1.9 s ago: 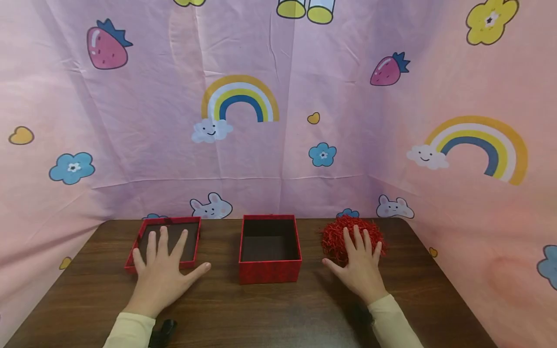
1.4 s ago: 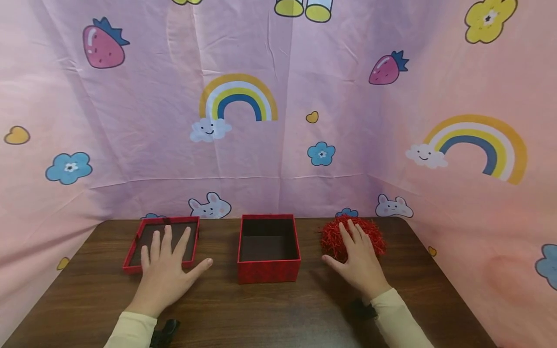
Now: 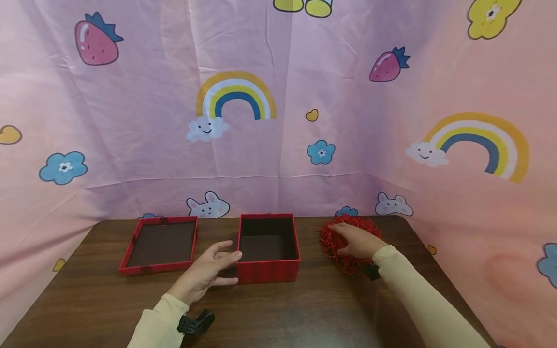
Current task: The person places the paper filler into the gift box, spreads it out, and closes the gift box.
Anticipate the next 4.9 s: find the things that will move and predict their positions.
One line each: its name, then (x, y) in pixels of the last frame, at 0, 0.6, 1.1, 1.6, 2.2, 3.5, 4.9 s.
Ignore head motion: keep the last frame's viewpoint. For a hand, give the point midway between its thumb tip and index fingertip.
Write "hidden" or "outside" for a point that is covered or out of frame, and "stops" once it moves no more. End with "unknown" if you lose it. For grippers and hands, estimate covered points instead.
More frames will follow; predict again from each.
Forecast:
small clump of red shredded paper: hidden hidden (349, 235) (349, 233) (348, 227) (357, 207) (354, 203)
right hand: (323, 239) (323, 236) (331, 240) (335, 238) (341, 226) (350, 202) (345, 196)

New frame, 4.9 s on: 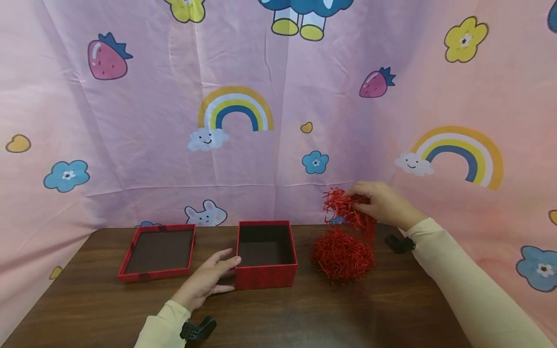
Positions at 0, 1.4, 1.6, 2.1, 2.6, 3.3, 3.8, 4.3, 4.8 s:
small clump of red shredded paper: (346, 208) (308, 204) (298, 207) (274, 217) (260, 221) (258, 236) (260, 243) stops
right hand: (338, 202) (299, 200) (291, 203) (266, 209) (250, 214) (246, 225) (247, 233) (253, 235) (252, 236)

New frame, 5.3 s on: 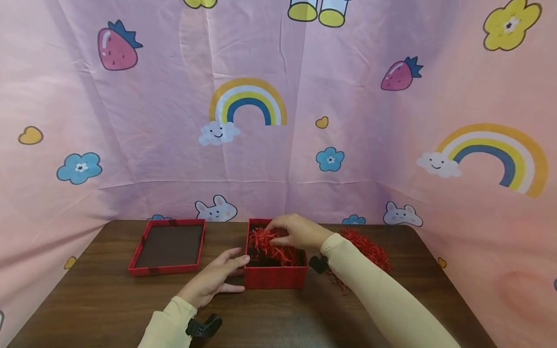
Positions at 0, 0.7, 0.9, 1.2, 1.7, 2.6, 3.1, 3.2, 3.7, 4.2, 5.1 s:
large clump of red shredded paper: (365, 252) (365, 252) (365, 252) (365, 252) (365, 252) (357, 265) (353, 262) (352, 261) (347, 258) (349, 257) (368, 246)
right hand: (258, 239) (272, 237) (287, 231) (316, 227) (349, 236) (347, 251) (347, 254) (347, 254) (348, 255) (350, 253) (360, 235)

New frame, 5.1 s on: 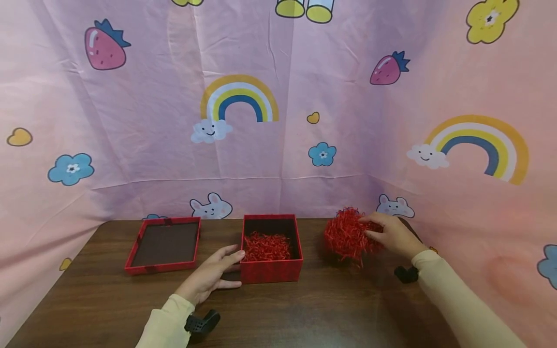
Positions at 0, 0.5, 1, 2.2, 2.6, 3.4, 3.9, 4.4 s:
large clump of red shredded paper: (352, 234) (350, 225) (347, 219) (328, 211) (312, 214) (278, 227) (265, 239) (259, 245)
right hand: (352, 228) (350, 219) (348, 211) (329, 204) (314, 206) (278, 217) (259, 233) (256, 252)

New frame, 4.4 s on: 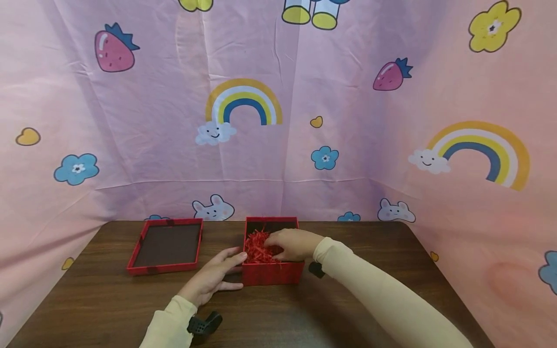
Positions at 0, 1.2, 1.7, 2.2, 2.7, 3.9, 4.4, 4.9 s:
right hand: (258, 254) (252, 259) (253, 257) (293, 230) (295, 248) (267, 251) (255, 258) (260, 253)

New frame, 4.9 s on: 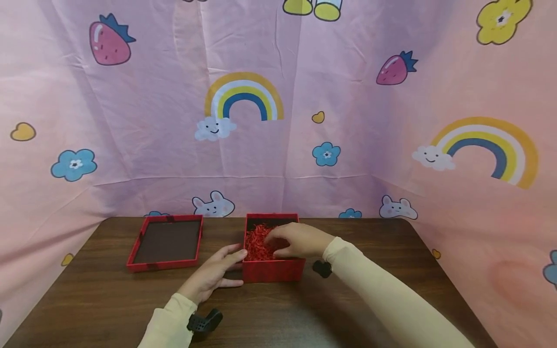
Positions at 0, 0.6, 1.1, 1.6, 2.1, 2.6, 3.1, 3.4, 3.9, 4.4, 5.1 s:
left hand: (234, 247) (236, 249) (237, 244) (237, 244) (237, 244) (233, 239) (197, 226) (147, 217) (117, 230) (128, 240) (133, 239)
right hand: (260, 251) (293, 225) (300, 232) (295, 232) stops

